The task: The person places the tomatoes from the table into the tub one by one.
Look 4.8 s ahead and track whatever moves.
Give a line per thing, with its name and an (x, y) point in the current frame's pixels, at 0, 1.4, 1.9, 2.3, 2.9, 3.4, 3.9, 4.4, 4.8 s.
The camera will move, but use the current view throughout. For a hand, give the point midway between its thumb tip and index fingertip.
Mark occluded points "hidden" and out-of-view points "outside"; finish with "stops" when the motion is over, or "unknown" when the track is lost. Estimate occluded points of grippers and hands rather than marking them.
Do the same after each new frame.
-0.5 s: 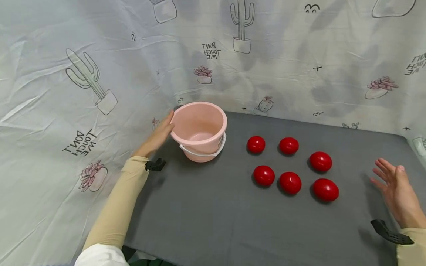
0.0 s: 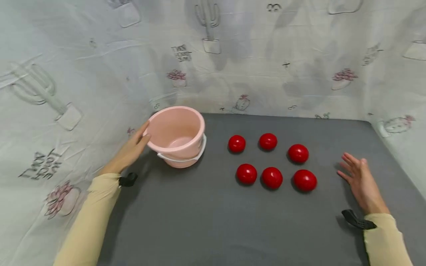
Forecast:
red tomato: (305, 180) (305, 180) (308, 179) (313, 172) (307, 124) (267, 93) (232, 84) (212, 88) (193, 98)
right hand: (351, 157) (302, 176) (304, 175) (311, 167) (307, 115) (265, 84) (228, 74) (207, 80) (188, 91)

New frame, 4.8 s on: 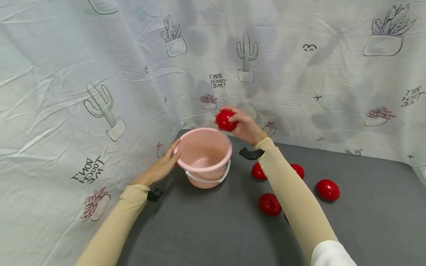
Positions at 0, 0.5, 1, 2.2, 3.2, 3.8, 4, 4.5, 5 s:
red tomato: (226, 120) (219, 125) (215, 129) (210, 159) stops
right hand: (222, 114) (211, 115) (204, 121) (194, 138) (249, 100) (328, 164) (323, 182) (311, 197) (298, 205)

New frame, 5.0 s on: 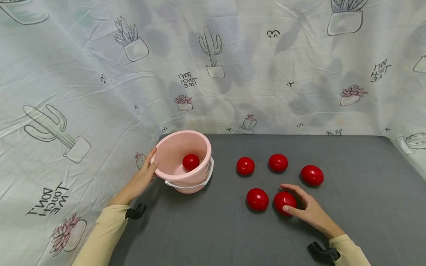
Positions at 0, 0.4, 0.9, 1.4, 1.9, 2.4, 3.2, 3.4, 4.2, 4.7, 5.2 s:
red tomato: (285, 203) (285, 203) (286, 203) (294, 196) (298, 193) (297, 193) (296, 145) (292, 132) (257, 107) (229, 102) (203, 108)
right hand: (282, 197) (281, 199) (278, 201) (288, 193) (293, 189) (290, 187) (288, 139) (286, 124) (249, 97) (220, 92) (193, 99)

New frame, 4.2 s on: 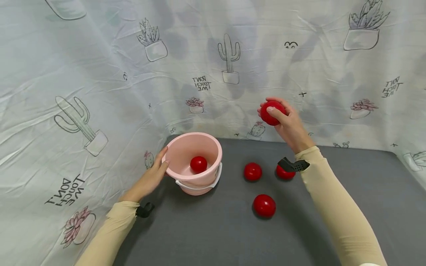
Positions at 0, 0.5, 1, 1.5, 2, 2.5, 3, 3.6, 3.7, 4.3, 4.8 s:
red tomato: (273, 113) (246, 107) (220, 110) (202, 122) (194, 129) (190, 140) (188, 147) (189, 157) (190, 160) hidden hidden
right hand: (266, 103) (238, 96) (211, 102) (193, 116) (184, 125) (178, 139) (176, 150) (179, 163) (180, 165) (175, 160) (178, 141)

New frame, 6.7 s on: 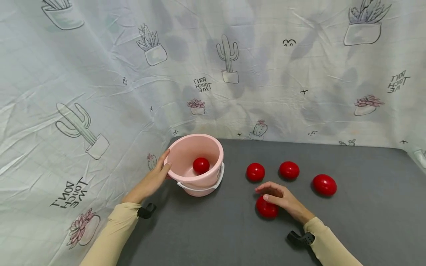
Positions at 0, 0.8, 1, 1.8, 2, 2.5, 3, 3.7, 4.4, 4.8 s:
red tomato: (267, 208) (265, 206) (265, 205) (274, 197) (273, 196) (268, 153) (254, 113) (213, 116) (192, 133) (190, 139)
right hand: (259, 194) (254, 207) (255, 207) (264, 193) (263, 191) (258, 148) (242, 108) (201, 110) (180, 130) (178, 137)

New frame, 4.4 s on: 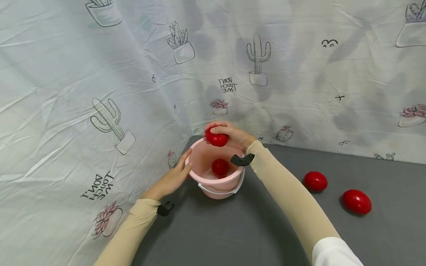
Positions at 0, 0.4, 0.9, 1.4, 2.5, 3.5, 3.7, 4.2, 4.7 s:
red tomato: (217, 135) (215, 141) (215, 146) (215, 152) (209, 176) stops
right hand: (205, 131) (202, 138) (201, 147) (201, 154) (198, 157) (214, 123) (237, 115) (358, 123) (408, 167)

